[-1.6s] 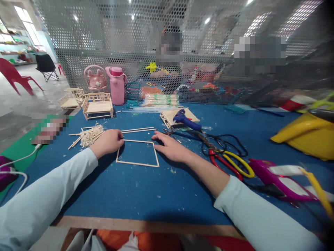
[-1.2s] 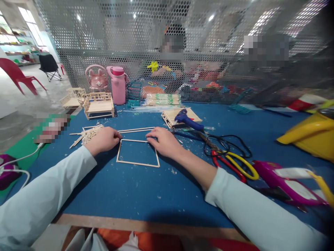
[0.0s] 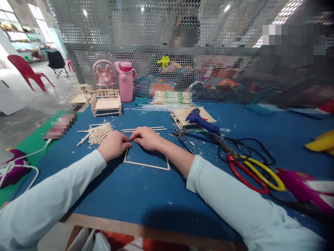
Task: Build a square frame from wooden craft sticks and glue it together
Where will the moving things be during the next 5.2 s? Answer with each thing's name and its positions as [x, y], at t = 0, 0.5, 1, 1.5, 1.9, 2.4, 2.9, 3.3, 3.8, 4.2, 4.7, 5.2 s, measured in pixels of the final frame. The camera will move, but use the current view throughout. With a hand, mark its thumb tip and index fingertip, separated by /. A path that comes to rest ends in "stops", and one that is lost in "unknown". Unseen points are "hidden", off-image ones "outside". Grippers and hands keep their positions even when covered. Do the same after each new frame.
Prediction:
left hand: [132, 144]/[129, 147] [130, 142]/[129, 141] [129, 142]/[129, 140] [128, 142]/[128, 137] [157, 171]/[154, 136] [170, 176]/[166, 130] [168, 177]/[168, 131] [169, 176]/[167, 131] [169, 177]/[168, 132] [169, 176]/[168, 133] [169, 178]/[168, 136] [154, 167]/[154, 139]
right hand: [134, 140]/[129, 142] [144, 136]/[139, 134] [129, 163]/[127, 162] [134, 151]/[129, 148] [173, 173]/[167, 139] [169, 176]/[167, 168] [170, 173]/[167, 162] [168, 169]/[163, 161] [172, 166]/[170, 166] [170, 165]/[169, 168] [191, 146]/[190, 141] [250, 172]/[247, 167]

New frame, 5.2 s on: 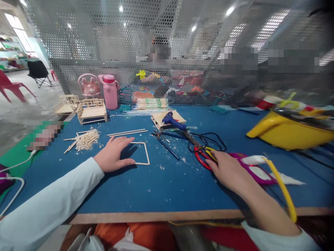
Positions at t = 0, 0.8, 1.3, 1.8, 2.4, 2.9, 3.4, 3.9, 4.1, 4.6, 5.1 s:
scissors with red and yellow handles: [204, 153] [226, 186] [213, 192] [197, 200] [134, 195] [129, 194] [127, 193] [122, 187] [129, 191] [158, 171] [168, 141]
left hand: [136, 163]/[136, 140] [135, 164]/[134, 141] [134, 164]/[134, 139] [134, 162]/[132, 137] [114, 145]/[121, 139] [114, 145]/[121, 139] [115, 146]/[121, 138] [115, 146]/[121, 138] [115, 147]/[121, 138] [111, 144]/[119, 136] [116, 143]/[119, 135]
right hand: [209, 158]/[208, 155] [234, 194]/[219, 173] unknown

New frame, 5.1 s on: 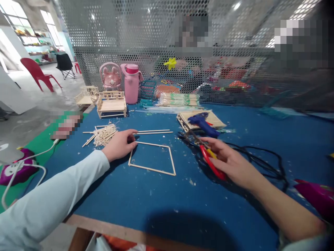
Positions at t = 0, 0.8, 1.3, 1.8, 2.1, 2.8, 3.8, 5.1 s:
scissors with red and yellow handles: [206, 151] [190, 166] [200, 150] [204, 159] [213, 171] [171, 169] [160, 165] [161, 163]
left hand: [135, 143]/[138, 134] [131, 141]/[138, 136] [134, 142]/[132, 142] [134, 141]/[133, 143] [138, 142]/[138, 141] [128, 143]/[131, 139] [129, 142]/[134, 141] [130, 143]/[134, 142]
right hand: [201, 154]/[197, 141] [190, 169]/[179, 153] [198, 151]/[192, 142] [209, 165]/[197, 149] [227, 176]/[206, 158] [174, 172]/[162, 158] [164, 167]/[155, 157] [164, 164]/[153, 156]

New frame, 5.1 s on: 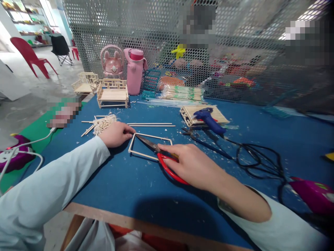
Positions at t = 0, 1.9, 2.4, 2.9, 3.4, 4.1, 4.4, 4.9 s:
scissors with red and yellow handles: [163, 155] [203, 154] [205, 161] [168, 156] [162, 151] [219, 158] [223, 170] [216, 171]
left hand: [132, 135]/[135, 133] [131, 133]/[134, 134] [129, 133]/[133, 132] [130, 134]/[135, 132] [130, 135]/[133, 131] [143, 130]/[142, 128] [171, 170]/[163, 162] [168, 163]/[160, 164]
right hand: [166, 157]/[155, 148] [201, 156]/[190, 143] [205, 162]/[192, 149] [172, 156]/[161, 147] [164, 152]/[155, 142] [223, 161]/[205, 149] [227, 172]/[208, 160] [218, 173]/[201, 159]

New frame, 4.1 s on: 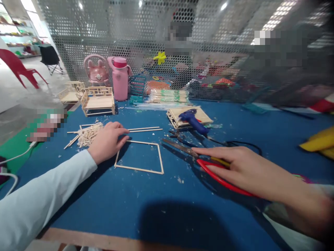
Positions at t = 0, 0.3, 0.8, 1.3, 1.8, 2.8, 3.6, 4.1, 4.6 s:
scissors with red and yellow handles: [202, 159] [209, 171] [203, 173] [204, 172] [202, 166] [193, 162] [204, 166] [206, 166] [197, 162]
left hand: [129, 137]/[129, 134] [158, 176]/[151, 168] [155, 169]/[148, 170] [155, 169]/[148, 170] [155, 167]/[148, 168] [154, 168]/[148, 170] [156, 171]/[150, 172] [151, 146]/[148, 143] [152, 143]/[150, 146]
right hand: [206, 162]/[190, 152] [212, 173]/[194, 161] [204, 174]/[188, 162] [204, 175]/[187, 162] [203, 173]/[193, 156] [196, 163]/[183, 152] [205, 168]/[193, 156] [207, 169]/[194, 155] [199, 165]/[186, 153]

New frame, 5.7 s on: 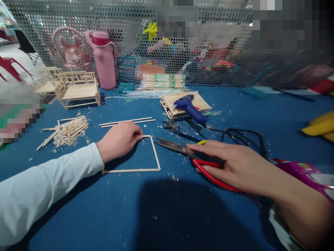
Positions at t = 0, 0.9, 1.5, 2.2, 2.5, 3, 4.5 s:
rectangular wooden stick frame: [132, 153] [132, 154] [131, 161] [132, 156] [134, 156] [136, 159] [135, 164]
scissors with red and yellow handles: [197, 157] [196, 156] [193, 146] [202, 141] stops
left hand: [141, 135]/[141, 138] [141, 136]/[141, 138] [142, 143]/[141, 146] [104, 143]/[110, 140] [106, 144]/[111, 142] [109, 146]/[115, 141] [109, 150]/[112, 136]
right hand: [203, 159]/[187, 145] [200, 160]/[185, 147] [195, 150]/[186, 136] [161, 141]/[156, 138] [157, 142]/[151, 141] [160, 147]/[156, 147] [173, 159]/[178, 161]

